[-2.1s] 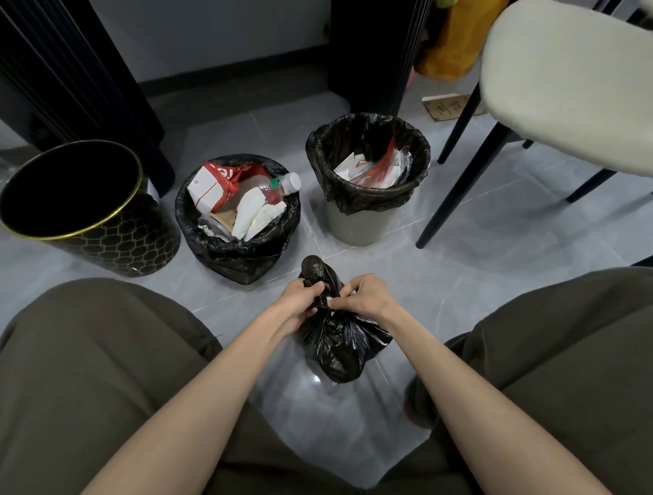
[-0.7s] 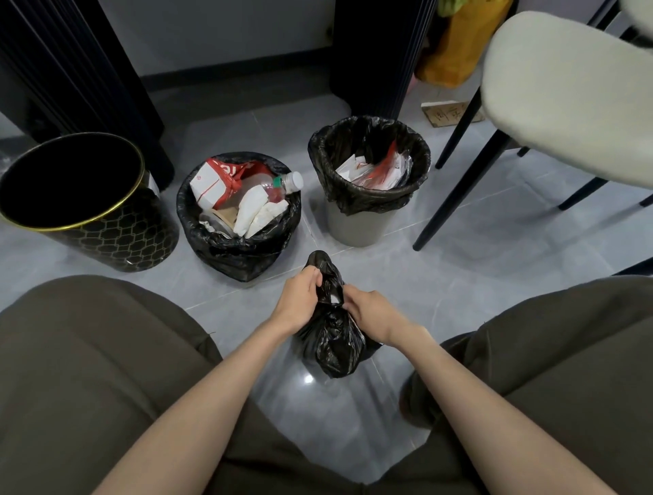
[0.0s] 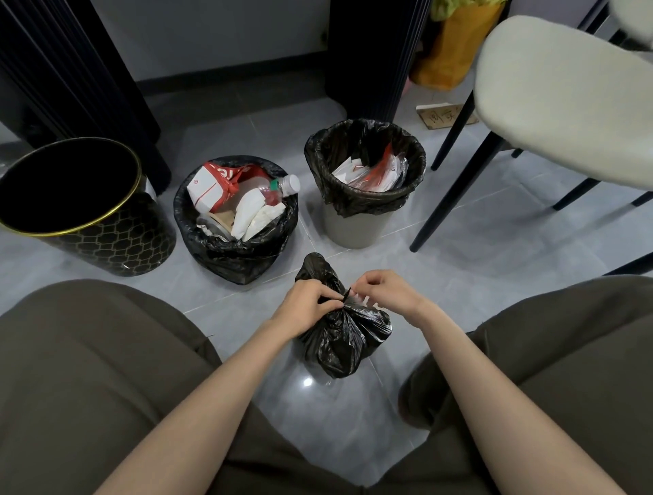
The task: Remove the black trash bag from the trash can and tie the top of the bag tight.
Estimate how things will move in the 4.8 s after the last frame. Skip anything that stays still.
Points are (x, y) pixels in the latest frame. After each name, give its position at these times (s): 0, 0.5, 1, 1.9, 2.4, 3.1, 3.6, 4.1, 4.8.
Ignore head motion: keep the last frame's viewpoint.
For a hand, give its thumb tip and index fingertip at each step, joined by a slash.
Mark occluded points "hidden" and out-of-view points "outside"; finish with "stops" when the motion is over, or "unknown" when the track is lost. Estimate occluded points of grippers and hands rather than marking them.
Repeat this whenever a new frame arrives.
small black trash bag: (342, 329) (341, 327) (338, 323) (342, 334) (344, 328) (340, 318) (324, 331) stops
left hand: (342, 299)/(344, 291) (345, 299)/(345, 296) (313, 292)/(315, 286) (334, 271)/(332, 289) (331, 307)/(325, 306) (329, 266)/(340, 258) (325, 282)/(320, 288) (321, 298)/(331, 285) (331, 293)/(332, 291)
right hand: (352, 287)/(352, 294) (367, 266)/(349, 279) (350, 279)/(346, 282) (330, 303)/(347, 317) (337, 292)/(336, 295) (362, 300)/(354, 296) (340, 290)/(337, 294) (341, 292)/(335, 290) (336, 296)/(332, 297)

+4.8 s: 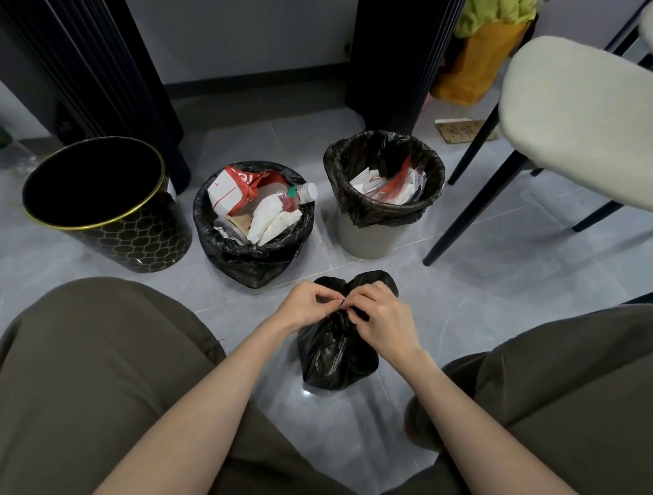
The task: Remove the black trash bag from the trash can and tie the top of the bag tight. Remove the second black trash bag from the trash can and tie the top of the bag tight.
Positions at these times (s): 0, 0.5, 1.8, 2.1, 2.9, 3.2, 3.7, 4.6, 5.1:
small black trash bag: (338, 339) (342, 338) (315, 339) (245, 335) (62, 271) (54, 272) (38, 256) (132, 283) (132, 283)
large full black trash bag: (254, 223) (254, 223) (254, 223) (254, 223) (254, 223) (254, 223) (254, 218) (303, 272) (297, 268)
left hand: (344, 303)/(345, 301) (333, 305)/(339, 310) (254, 283)/(265, 282) (185, 281)/(196, 277) (125, 283)/(122, 263) (136, 276)/(134, 257) (177, 257)/(182, 240) (263, 313)/(263, 316) (249, 301)/(246, 300)
right hand: (349, 307)/(346, 307) (364, 296)/(364, 298) (344, 297)/(336, 301) (285, 290)/(282, 297) (157, 265)/(153, 258) (193, 238)/(187, 229) (270, 250)/(264, 244) (339, 301)/(331, 294) (333, 306)/(324, 303)

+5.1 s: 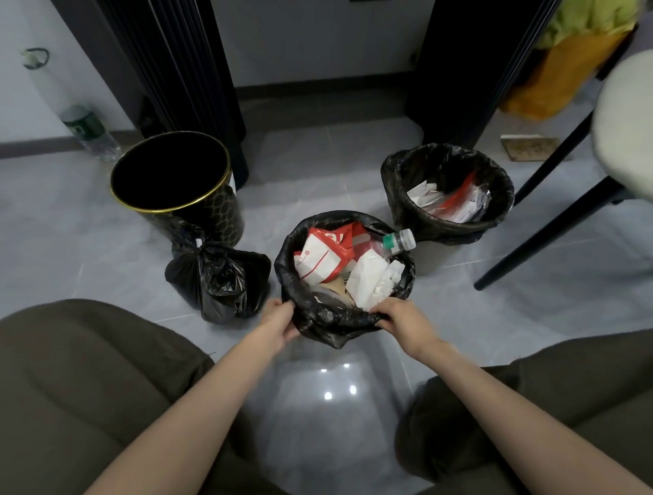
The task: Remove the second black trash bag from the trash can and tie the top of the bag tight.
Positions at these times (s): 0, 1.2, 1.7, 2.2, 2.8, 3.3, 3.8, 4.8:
large full black trash bag: (345, 277) (346, 273) (348, 278) (349, 278) (353, 274) (349, 272) (350, 299) (347, 313)
left hand: (296, 303)/(293, 303) (295, 290)/(294, 295) (284, 263)/(291, 275) (281, 244)/(284, 244) (301, 247)/(281, 252) (267, 235)/(279, 234) (327, 304)/(314, 267) (292, 297)/(299, 291)
right hand: (378, 321)/(369, 316) (402, 313)/(396, 307) (438, 263)/(418, 273) (428, 247)/(422, 243) (395, 232)/(407, 230) (419, 211)/(409, 221) (357, 301)/(376, 254) (300, 317)/(298, 297)

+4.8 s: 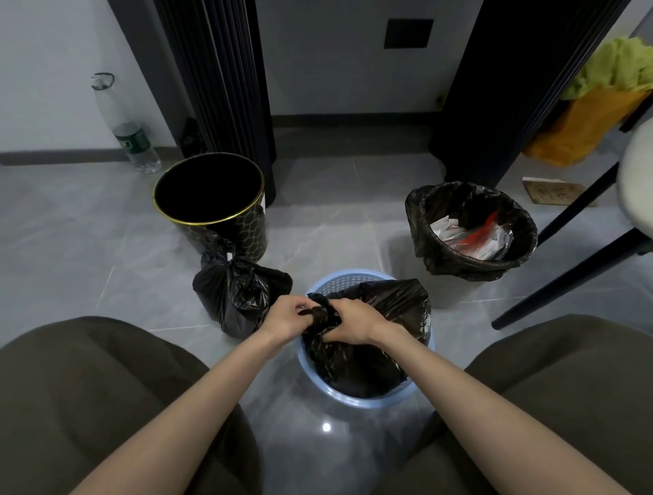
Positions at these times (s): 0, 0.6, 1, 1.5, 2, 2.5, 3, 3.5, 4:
large full black trash bag: (367, 339) (375, 337) (380, 335) (420, 268) (436, 290) (397, 305) (362, 357) (347, 344) (357, 344)
blue mesh wastebasket: (361, 347) (361, 347) (370, 343) (325, 267) (315, 225) (314, 219) stops
left hand: (315, 317)/(322, 312) (298, 304)/(291, 301) (324, 330)/(327, 340) (316, 290)/(325, 294) (314, 249)/(318, 255) (335, 254)/(334, 243) (355, 304)/(349, 288) (281, 274)/(285, 272) (272, 276)/(276, 275)
right hand: (321, 337)/(320, 318) (340, 301)/(339, 298) (366, 281)/(362, 279) (465, 196)/(455, 200) (469, 222)/(461, 232) (423, 249)/(418, 252) (362, 305)/(353, 296) (387, 320)/(385, 302) (448, 322)/(434, 311)

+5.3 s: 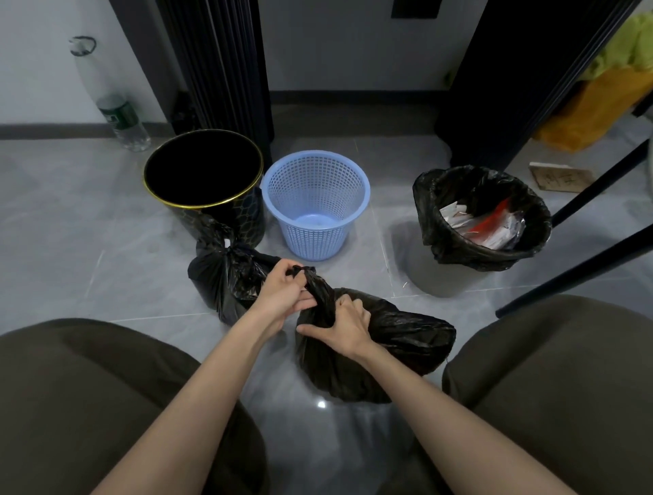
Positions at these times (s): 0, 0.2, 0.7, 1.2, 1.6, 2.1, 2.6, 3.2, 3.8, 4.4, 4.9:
large full black trash bag: (367, 345) (370, 343) (378, 350) (365, 362) (361, 359) (355, 361) (355, 360) (350, 363) stops
left hand: (303, 272)/(307, 270) (296, 267)/(301, 268) (303, 284)/(310, 264) (330, 330)/(328, 339) (326, 310)/(343, 313) (332, 310)/(328, 336) (344, 318)/(335, 317) (336, 329)/(319, 339) (310, 324)/(313, 314) (337, 307)/(334, 317) (337, 334)/(329, 308)
right hand: (299, 325)/(326, 313) (324, 313)/(330, 312) (338, 328)/(344, 318) (338, 334)/(342, 322) (339, 327)/(340, 322) (339, 327)/(338, 328) (338, 329)/(334, 326) (335, 332)/(334, 332) (339, 330)/(338, 329) (339, 325)/(338, 325) (336, 332)/(336, 330)

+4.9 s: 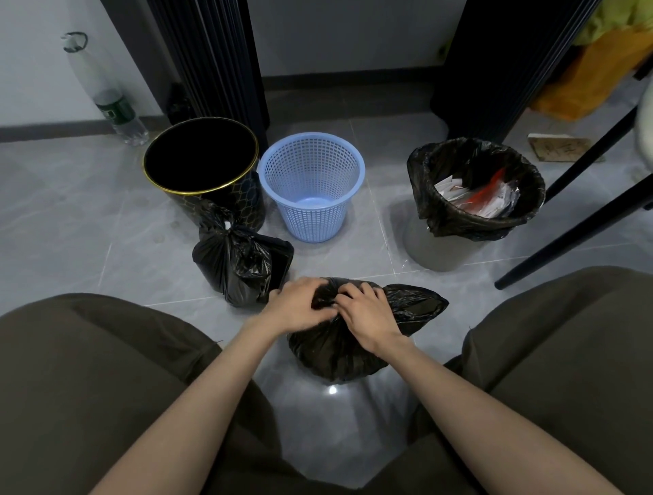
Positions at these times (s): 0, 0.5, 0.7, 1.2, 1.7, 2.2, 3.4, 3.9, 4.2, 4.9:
large full black trash bag: (350, 331) (350, 331) (352, 331) (348, 332) (352, 328) (345, 325) (379, 347) (344, 331) (351, 331) (349, 333)
left hand: (336, 304)/(328, 281) (318, 277)/(326, 280) (317, 293)/(304, 306) (317, 280)/(325, 291) (325, 274)/(329, 288) (336, 274)/(338, 272) (394, 320)/(380, 309) (375, 307)/(363, 313) (371, 302)/(364, 312) (367, 307)/(359, 309)
right hand: (336, 303)/(336, 302) (332, 306)/(331, 306) (334, 305)/(333, 305) (333, 309)/(332, 307) (335, 308)/(332, 291) (407, 308)/(405, 306) (381, 299)/(378, 306) (410, 290)/(403, 285) (408, 284)/(403, 296) (379, 298)/(371, 307)

